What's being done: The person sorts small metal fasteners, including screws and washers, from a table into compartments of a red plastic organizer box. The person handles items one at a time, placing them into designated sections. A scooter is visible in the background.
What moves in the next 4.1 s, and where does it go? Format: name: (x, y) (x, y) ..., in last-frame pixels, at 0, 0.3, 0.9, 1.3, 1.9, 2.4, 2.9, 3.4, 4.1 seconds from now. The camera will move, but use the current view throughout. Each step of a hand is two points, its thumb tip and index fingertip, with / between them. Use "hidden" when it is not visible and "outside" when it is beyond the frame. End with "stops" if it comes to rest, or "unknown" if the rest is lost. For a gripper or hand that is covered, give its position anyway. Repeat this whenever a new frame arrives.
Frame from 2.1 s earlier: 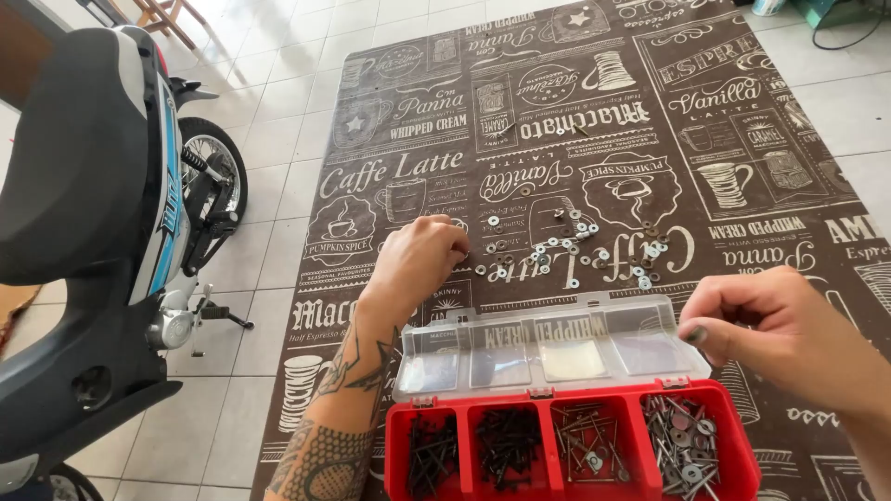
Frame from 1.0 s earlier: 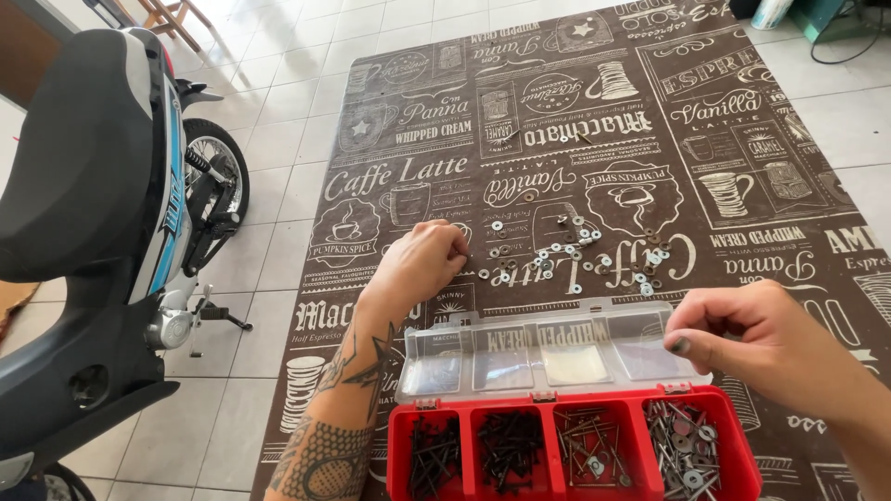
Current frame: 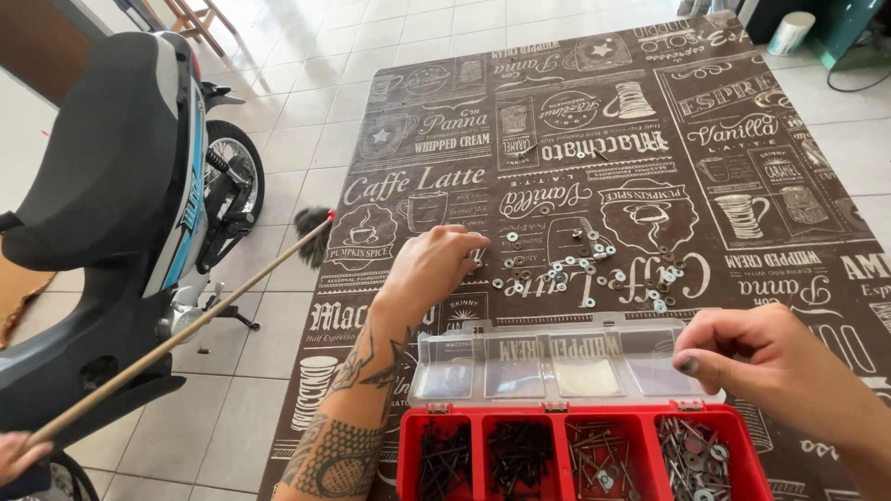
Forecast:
small silver washer: (477, 256) (477, 256) (556, 316) (645, 383) hidden hidden hidden hidden hidden
left hand: (469, 263)/(487, 243) (473, 259)/(487, 259) (594, 325)/(600, 339) (632, 386)/(643, 370) (600, 299)/(597, 296) (597, 357)/(585, 364) (589, 349)/(573, 364) stops
right hand: (676, 362)/(680, 381) (673, 358)/(676, 379) (671, 368)/(659, 359) (653, 391)/(643, 388) (695, 417)/(694, 432) (672, 314)/(652, 282) (662, 311)/(649, 296) (678, 315)/(675, 312) (682, 318)/(661, 294)

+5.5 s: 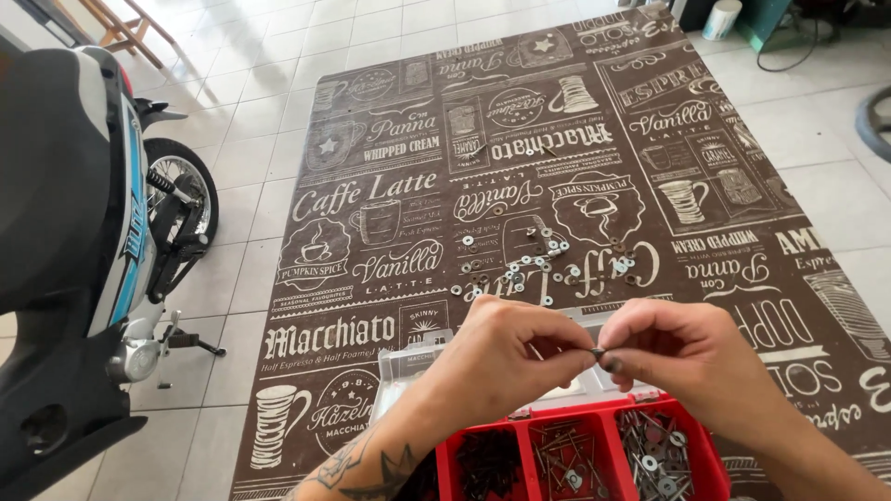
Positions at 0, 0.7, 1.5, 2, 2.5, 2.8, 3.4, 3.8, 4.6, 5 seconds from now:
small dark screw: (596, 352) (586, 345) (607, 377) (611, 374) (615, 387) hidden hidden hidden hidden hidden
small silver washer: hidden hidden hidden hidden (622, 388) (675, 432) hidden hidden hidden hidden
left hand: (594, 357)/(594, 365) (579, 348)/(579, 354) (598, 377)/(599, 385) (609, 377)/(601, 381) (610, 389)/(606, 386) (569, 338)/(566, 331) (547, 343)/(571, 345) (615, 354)/(613, 344) (573, 322)/(565, 316) (500, 257)/(507, 252)
right hand: (603, 361)/(601, 356) (670, 419)/(650, 407) (614, 385)/(612, 390) (643, 395)/(649, 402) (619, 384)/(627, 390) (676, 421)/(690, 437) (685, 348)/(672, 351) (627, 351)/(614, 351) (691, 418)/(708, 436) (668, 362)/(685, 385)

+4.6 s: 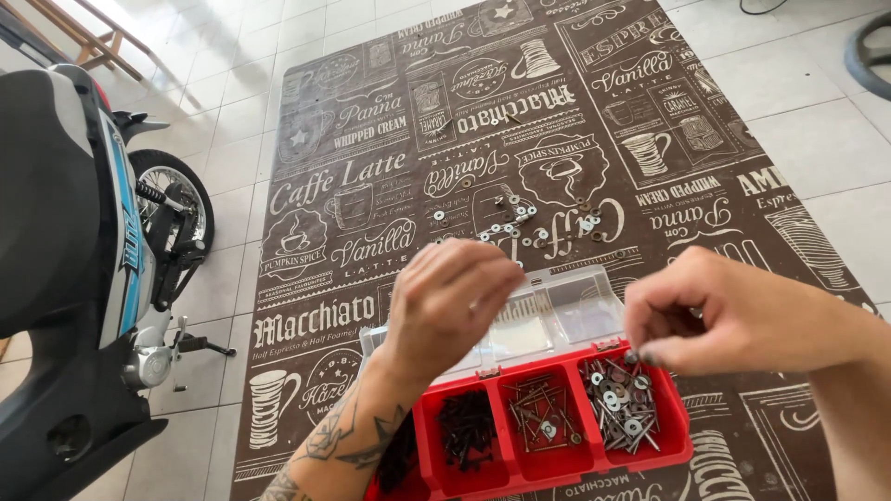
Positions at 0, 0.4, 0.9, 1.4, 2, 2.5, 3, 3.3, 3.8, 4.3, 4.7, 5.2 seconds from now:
bunch of small metal washers: hidden hidden hidden hidden hidden hidden hidden hidden hidden hidden (496, 254) (514, 289)
left hand: (523, 280)/(515, 274) (449, 224)/(457, 219) (415, 238)/(447, 230) (419, 258)/(453, 252) (476, 252)/(490, 221) (473, 259)/(499, 262) (464, 257)/(478, 265) (473, 252)/(485, 254) (461, 254)/(479, 263) (458, 261)/(477, 271) (464, 256)/(480, 266) (530, 271)/(550, 277)
right hand: (642, 359)/(656, 374) (620, 310)/(639, 330) (582, 294)/(611, 291) (587, 292)/(610, 290) (584, 296)/(606, 296) (584, 299)/(602, 301) (590, 300)/(599, 294) (588, 303)/(599, 298) (590, 305)/(598, 299) (590, 303)/(599, 298) (589, 303)/(598, 297) (572, 295)/(573, 270)

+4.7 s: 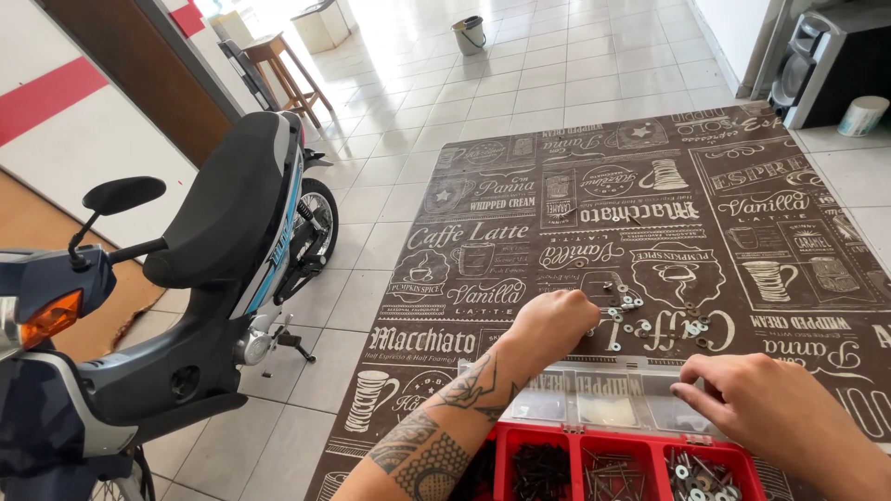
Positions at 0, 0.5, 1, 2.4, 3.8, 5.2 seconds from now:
bunch of small metal washers: (592, 328) (608, 358) (638, 410) (634, 380) (643, 400) (650, 400)
left hand: (561, 322)/(575, 335) (629, 342)/(646, 354) (638, 405)/(655, 383) (631, 386)/(638, 373) (644, 410)/(644, 387) (644, 402)/(651, 392)
right hand: (679, 395)/(688, 393) (663, 380)/(667, 360) (659, 403)/(666, 401) (693, 401)/(692, 400) (692, 460)/(704, 463) (699, 452)/(712, 460)

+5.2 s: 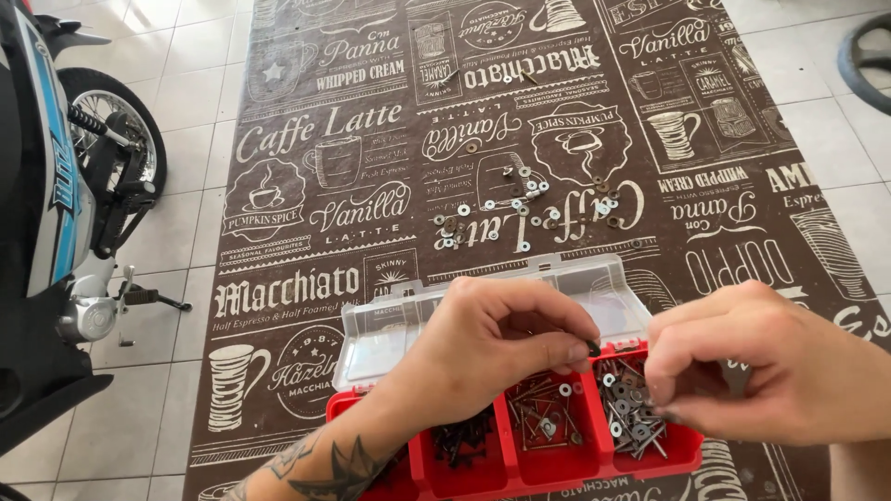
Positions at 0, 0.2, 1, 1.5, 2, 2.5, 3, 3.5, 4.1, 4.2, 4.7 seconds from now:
left hand: (585, 352)/(593, 338) (594, 355)/(601, 347) (561, 383)/(541, 403) (532, 393)/(531, 422) (573, 419)/(538, 422) (532, 406)/(541, 430) (526, 416)/(523, 431) (541, 418)/(539, 427) (539, 416)/(539, 426) (547, 414)/(545, 425) (539, 413)/(541, 420)
right hand: (653, 397)/(672, 410) (648, 400)/(648, 400) (645, 418)/(655, 422) (654, 399)/(654, 410) (652, 390)/(639, 400) (640, 380)/(622, 387) (634, 373)/(608, 371) (635, 388)/(617, 395) (640, 384)/(619, 391) stops

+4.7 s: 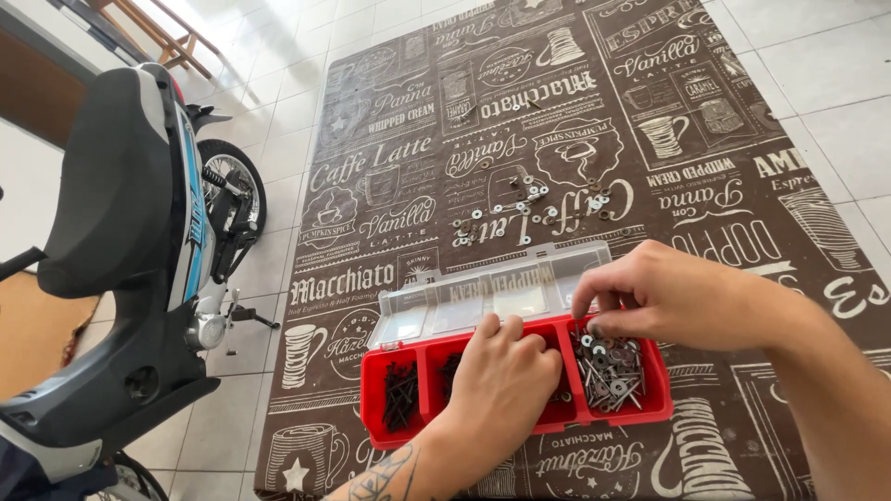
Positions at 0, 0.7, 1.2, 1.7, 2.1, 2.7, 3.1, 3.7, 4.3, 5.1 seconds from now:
left hand: (531, 374)/(532, 380) (536, 372)/(536, 383) (532, 373)/(532, 381) (542, 381)/(544, 386) (548, 380)/(545, 388) (563, 376)/(551, 380) (565, 358)/(558, 360) (569, 370)/(552, 366) (566, 358)/(554, 360) (549, 351)/(540, 356)

